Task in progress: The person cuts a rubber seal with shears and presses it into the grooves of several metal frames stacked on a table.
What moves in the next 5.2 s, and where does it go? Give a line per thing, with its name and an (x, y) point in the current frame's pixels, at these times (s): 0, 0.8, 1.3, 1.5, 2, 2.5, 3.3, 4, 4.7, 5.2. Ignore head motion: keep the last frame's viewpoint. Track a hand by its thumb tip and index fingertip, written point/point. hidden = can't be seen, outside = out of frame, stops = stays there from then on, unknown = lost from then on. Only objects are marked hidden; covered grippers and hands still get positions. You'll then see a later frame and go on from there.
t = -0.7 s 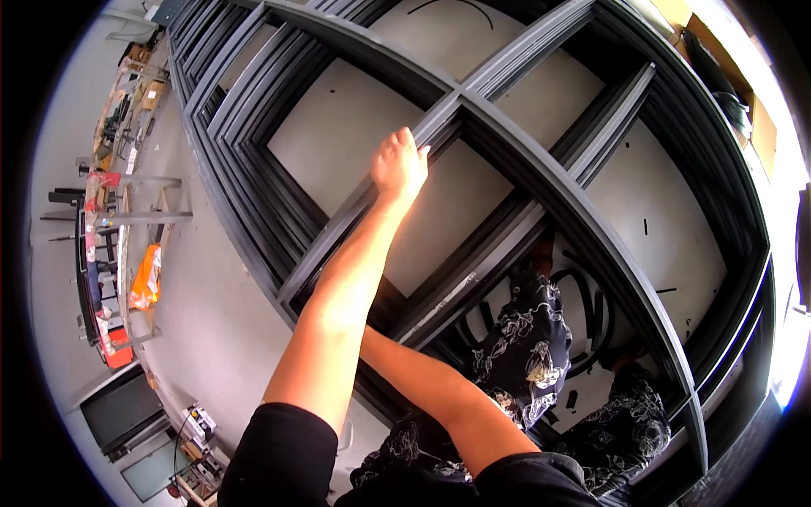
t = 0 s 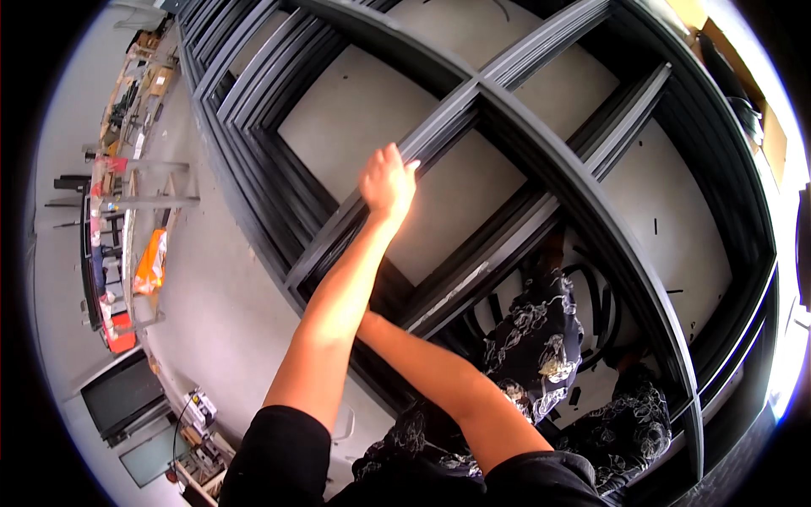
left hand: (409, 167)/(382, 154) (372, 204)/(347, 190) (359, 221)/(334, 202) (370, 210)/(345, 191) (402, 172)/(375, 161) (360, 229)/(326, 211) (339, 261)/(319, 248) (325, 258)/(318, 257) (332, 241)/(310, 225) (353, 221)/(334, 186)
right hand: (330, 287)/(321, 282) (307, 316)/(314, 307) (303, 310)/(307, 304) (309, 297)/(308, 295) (305, 329)/(308, 322) (393, 406)/(388, 388) (421, 375)/(431, 365) stops

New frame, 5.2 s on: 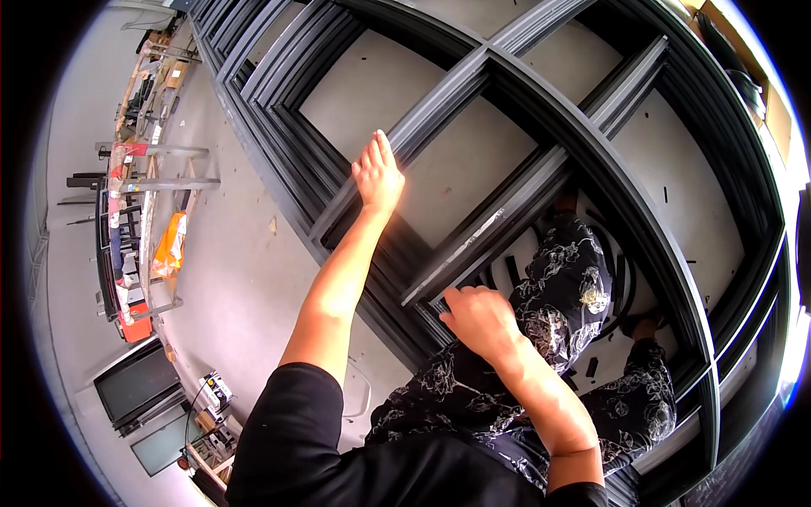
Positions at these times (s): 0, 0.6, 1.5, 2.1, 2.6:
left hand: (393, 169)/(377, 132) (399, 161)/(377, 135) (380, 180)/(361, 151) (362, 200)/(343, 174) (352, 205)/(335, 179)

